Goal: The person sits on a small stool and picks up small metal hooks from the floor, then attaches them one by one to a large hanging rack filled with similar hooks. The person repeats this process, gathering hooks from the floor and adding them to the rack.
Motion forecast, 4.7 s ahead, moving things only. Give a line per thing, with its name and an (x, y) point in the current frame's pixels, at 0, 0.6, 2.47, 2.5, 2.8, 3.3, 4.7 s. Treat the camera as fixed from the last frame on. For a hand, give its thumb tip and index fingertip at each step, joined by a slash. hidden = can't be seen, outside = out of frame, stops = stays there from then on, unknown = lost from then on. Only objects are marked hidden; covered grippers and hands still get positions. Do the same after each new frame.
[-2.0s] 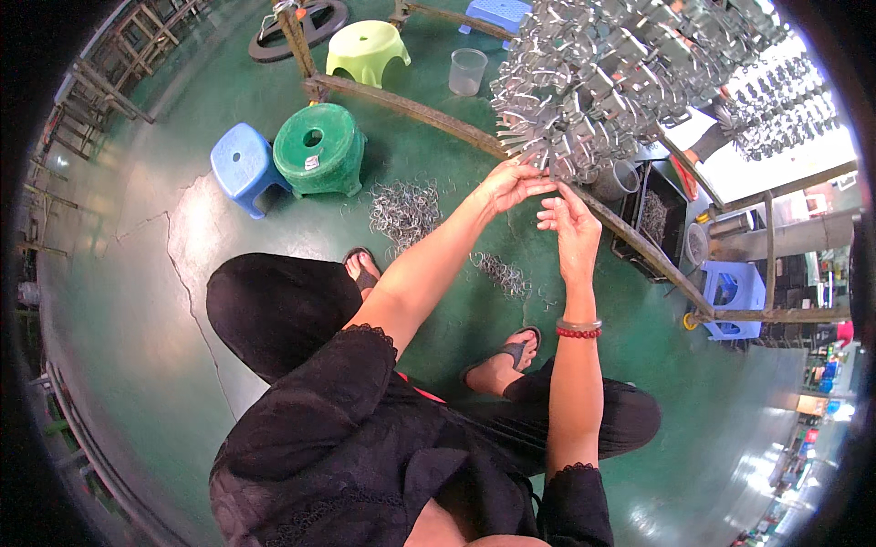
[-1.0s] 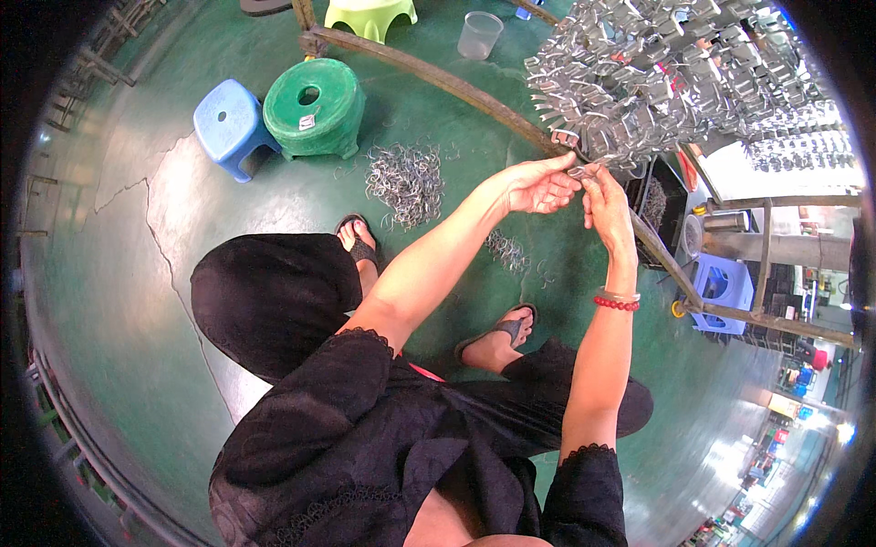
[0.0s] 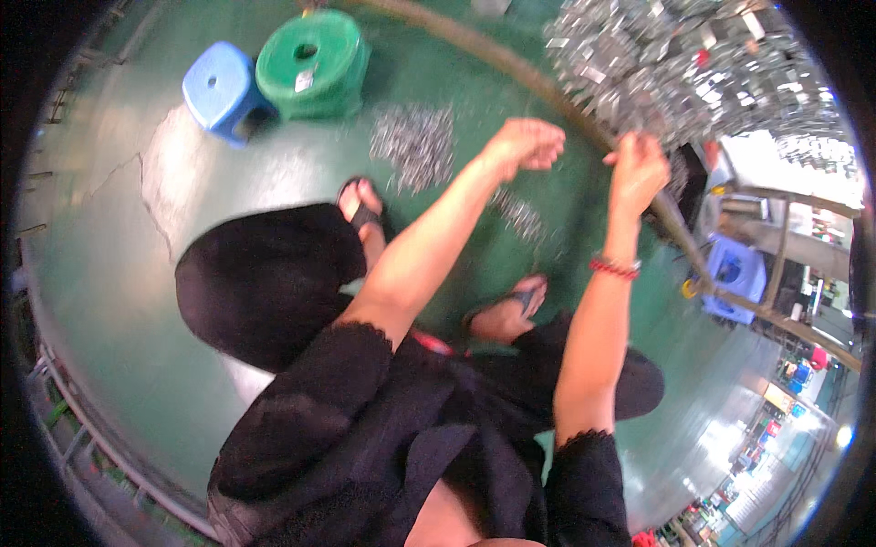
small wire hook: hidden hidden hidden hidden (593, 128) (566, 118) (592, 143)
silver metal buckle: (635, 126) (636, 119) (637, 125) (637, 124) (630, 128) (639, 144) (629, 141)
left hand: (559, 134)/(562, 137) (456, 171)/(460, 167) (462, 168)/(462, 162) (469, 163)/(469, 157) (580, 138)/(583, 137) (547, 127)/(544, 126) (578, 152)/(582, 145)

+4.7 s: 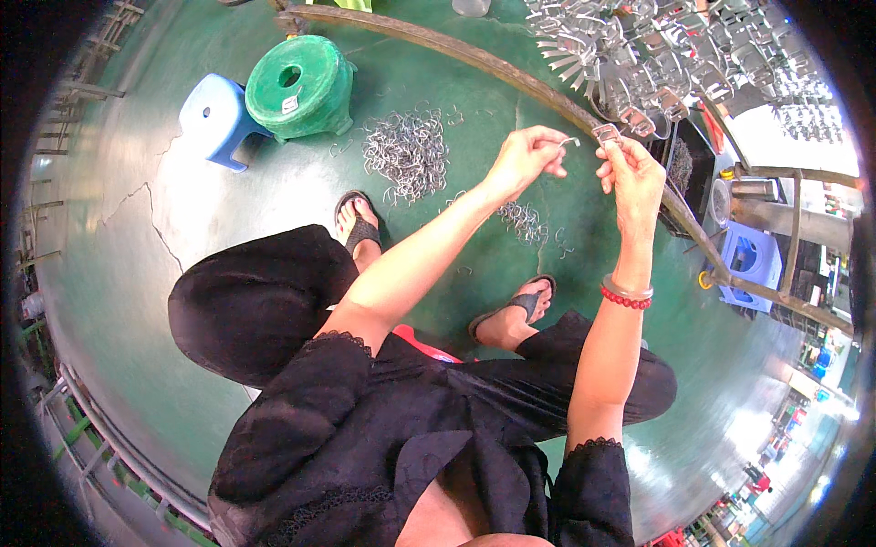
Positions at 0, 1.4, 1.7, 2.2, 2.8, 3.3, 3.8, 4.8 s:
hanging rack of metal buckles: (664, 52) (664, 52) (664, 52) (659, 10) (668, 19) (665, 15) (672, 29) (672, 39)
small wire hook: (571, 141) (598, 134) (584, 97) (586, 91) hidden hidden hidden hidden
silver metal buckle: (605, 134) (609, 134) (607, 104) (604, 89) (604, 102) (604, 107) (603, 111) hidden
left hand: (557, 152)/(561, 144) (592, 143)/(596, 141) (570, 96)/(571, 98) (580, 77)/(585, 83) (585, 92)/(584, 98) (581, 100)/(584, 103) (580, 106)/(583, 108) (572, 106)/(575, 98)
right hand: (609, 143)/(603, 140) (605, 137)/(607, 141) (605, 109)/(609, 115) (606, 95)/(613, 99) (604, 107)/(609, 116) (602, 117)/(609, 128) (600, 116)/(606, 126) (599, 155)/(608, 143)

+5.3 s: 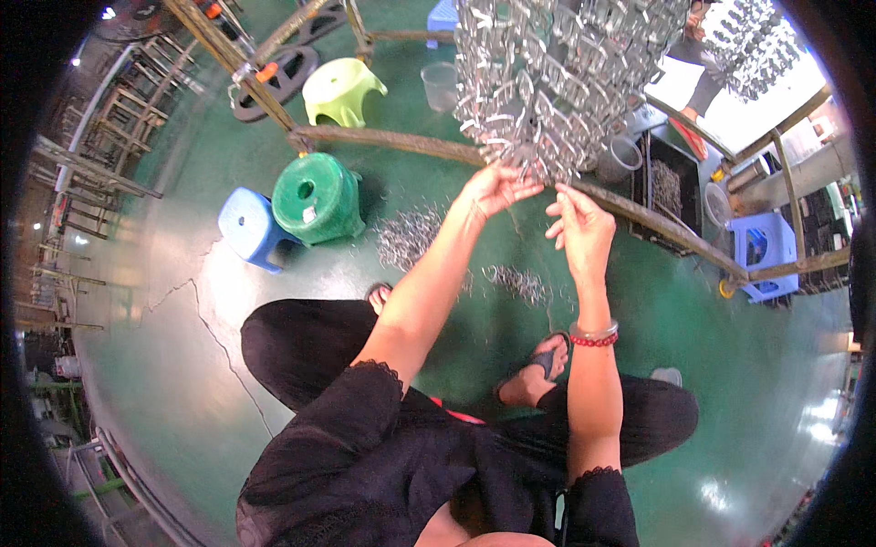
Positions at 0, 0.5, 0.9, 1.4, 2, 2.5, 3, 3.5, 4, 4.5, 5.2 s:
hanging rack of metal buckles: (561, 75) (554, 78) (548, 86) (531, 142) (528, 103) stops
small wire hook: hidden hidden hidden hidden hidden hidden hidden hidden (520, 225) (560, 182) (571, 195)
silver metal buckle: hidden hidden hidden hidden (591, 159) (570, 155) (582, 160) (594, 166) (575, 170) (570, 179) (579, 183)
left hand: (519, 173)/(521, 148) (524, 168)/(522, 149) (534, 168)/(529, 158) (550, 172)/(531, 146) (478, 258)/(478, 254) (483, 295)/(482, 290) (485, 273)/(481, 270) (470, 291)/(473, 285) (508, 231)/(511, 220) (554, 185)/(558, 184) (562, 200)/(566, 201)
right hand: (562, 198)/(559, 187) (561, 205)/(560, 190) (554, 182)/(569, 164) (576, 164)/(586, 165) (580, 167)/(592, 167) (573, 164)/(578, 168) (583, 164)/(593, 173) (583, 175)/(590, 187) (577, 176)/(575, 186) (574, 186)/(565, 194) (572, 187)/(576, 192)

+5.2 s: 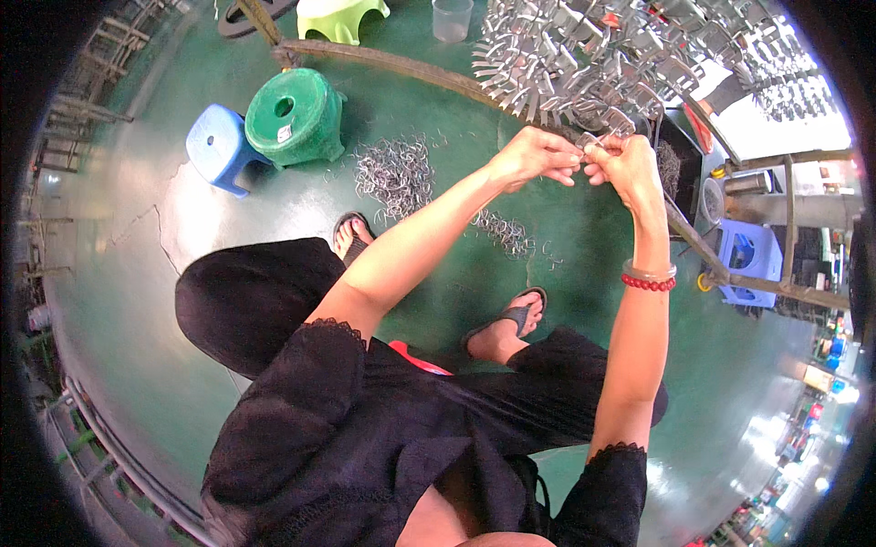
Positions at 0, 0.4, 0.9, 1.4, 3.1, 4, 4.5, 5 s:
hanging rack of metal buckles: (602, 57) (605, 4) (518, 30) (518, 30) (518, 30) (518, 30) (518, 30) outside
small wire hook: hidden hidden hidden hidden (453, 151) (582, 140) (569, 88) hidden
silver metal buckle: (597, 145) (585, 96) (580, 102) (593, 118) (593, 105) (594, 136) (582, 85) (572, 64)
left hand: (575, 158)/(576, 160) (546, 92)/(555, 94) (554, 105)/(568, 112) (569, 123)/(571, 136) (442, 161)/(445, 153) (577, 144)/(577, 147) (539, 101)/(538, 99) (530, 60)/(536, 65)
right hand: (590, 147)/(591, 153) (579, 102)/(587, 105) (574, 99)/(577, 106) (601, 113)/(601, 111) (597, 111)/(593, 105) (603, 136)/(596, 132) (579, 94)/(584, 97) (567, 66)/(573, 73)

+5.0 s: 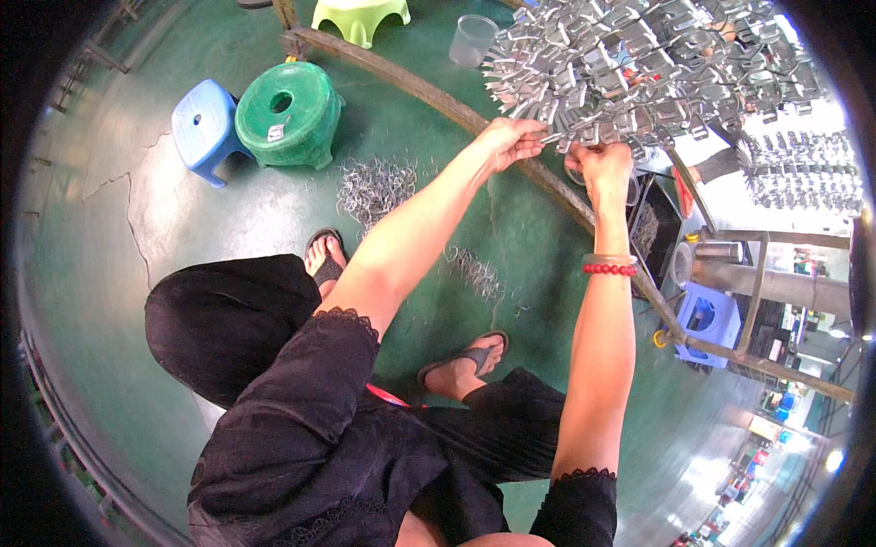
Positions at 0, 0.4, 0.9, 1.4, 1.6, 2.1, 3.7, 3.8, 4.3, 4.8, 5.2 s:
hanging rack of metal buckles: (637, 71) (641, 91) (649, 102) (650, 103) (648, 104) (654, 107) (646, 114) (637, 112) (648, 87) stops
silver metal buckle: (580, 142) (577, 160) (578, 174) (580, 175) (577, 175) (580, 180) (580, 185) (576, 182) hidden hidden hidden
left hand: (540, 125)/(543, 130) (543, 137)/(548, 142) (553, 167)/(555, 168) (549, 175)/(552, 175) (547, 174)/(550, 176) (548, 177)/(551, 180) (549, 184)/(550, 186) (547, 183)/(548, 183) (540, 180)/(543, 182) (541, 176)/(542, 179) (553, 183)/(557, 205)
right hand: (576, 143)/(578, 150) (580, 158)/(596, 161) (585, 178)/(589, 174) (580, 178)/(586, 186) (572, 182)/(581, 182) (578, 189)/(584, 191) (578, 191)/(575, 199) (576, 193)/(574, 196) (559, 189)/(571, 176) (574, 197)/(577, 190) (581, 199)/(577, 186)

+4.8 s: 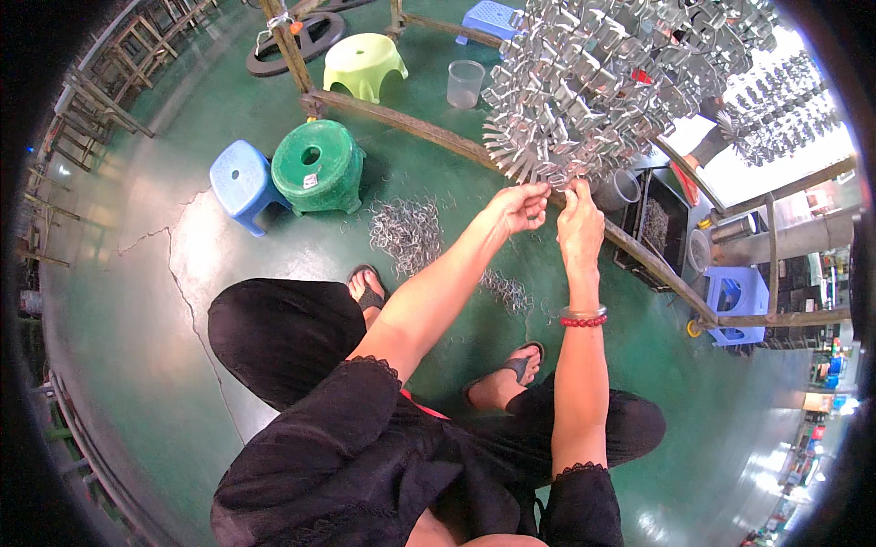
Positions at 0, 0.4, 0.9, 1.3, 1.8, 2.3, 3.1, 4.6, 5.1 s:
hanging rack of metal buckles: (609, 85) (609, 85) (609, 85) (599, 77) (558, 74) (536, 113) (556, 107) (583, 92) (555, 93)
left hand: (542, 186)/(544, 188) (550, 185)/(558, 204) (556, 162)/(561, 166) (551, 163)/(557, 162) (535, 146)/(534, 153) (539, 154)/(539, 159) (526, 202)/(529, 203) (413, 159)/(417, 156) (495, 196)/(492, 188)
right hand: (569, 192)/(572, 187) (576, 193)/(571, 184) (576, 178)/(575, 170) (562, 164)/(567, 171) (537, 231)/(539, 216) (561, 182)/(563, 178) (574, 173)/(587, 175) (558, 165)/(562, 167) (545, 162)/(550, 163)

